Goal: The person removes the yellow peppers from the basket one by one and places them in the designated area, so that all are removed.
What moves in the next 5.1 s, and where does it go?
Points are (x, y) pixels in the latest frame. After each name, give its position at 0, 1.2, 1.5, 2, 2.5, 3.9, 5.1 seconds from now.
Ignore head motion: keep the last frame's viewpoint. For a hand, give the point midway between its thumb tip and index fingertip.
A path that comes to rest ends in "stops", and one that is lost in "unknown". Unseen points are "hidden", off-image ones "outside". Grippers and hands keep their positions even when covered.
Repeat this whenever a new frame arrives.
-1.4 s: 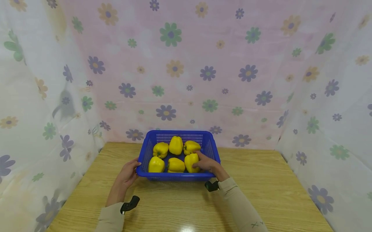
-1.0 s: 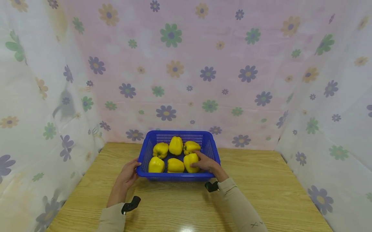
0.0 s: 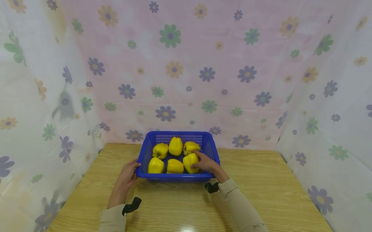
yellow bell pepper: (191, 163) (191, 159) (192, 157) (191, 156) (193, 162) (206, 174) (236, 167)
right hand: (195, 160) (196, 154) (196, 153) (197, 152) (199, 158) (213, 171) (244, 163)

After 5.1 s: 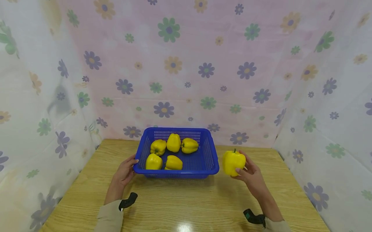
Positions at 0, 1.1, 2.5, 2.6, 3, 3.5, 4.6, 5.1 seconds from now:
yellow bell pepper: (234, 164) (230, 161) (223, 150) stops
right hand: (242, 160) (236, 158) (227, 146) (227, 146) (226, 145) (226, 145) (229, 145) (227, 139)

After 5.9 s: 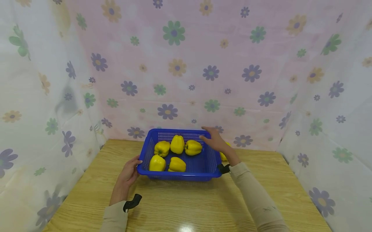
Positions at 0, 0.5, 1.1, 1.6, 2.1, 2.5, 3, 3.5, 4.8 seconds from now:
yellow bell pepper: (194, 148) (194, 148) (192, 149) (192, 150) (195, 153) (193, 155) (194, 155) (194, 156) (193, 148)
right hand: (205, 133) (198, 142) (195, 149) (194, 146) (193, 147) (192, 151) (194, 152) (194, 153) (197, 141)

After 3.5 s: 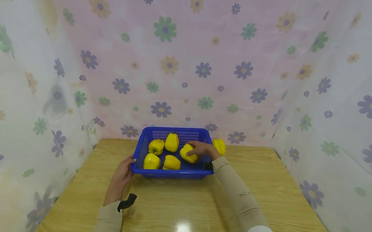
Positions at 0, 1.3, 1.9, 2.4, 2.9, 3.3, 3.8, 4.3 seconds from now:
yellow bell pepper: (188, 153) (187, 146) (198, 151) (206, 154) (214, 156) (225, 155) (229, 160) (234, 162)
right hand: (189, 151) (191, 138) (202, 144) (211, 147) (221, 151) (233, 152) (236, 155) (239, 157)

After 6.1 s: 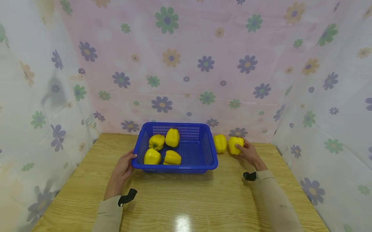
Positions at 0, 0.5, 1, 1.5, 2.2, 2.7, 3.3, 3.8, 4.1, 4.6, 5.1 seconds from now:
right hand: (242, 141) (242, 140) (241, 141) (239, 140) (238, 140) (240, 139) (240, 141) (223, 142) (209, 146) (190, 149) (178, 151)

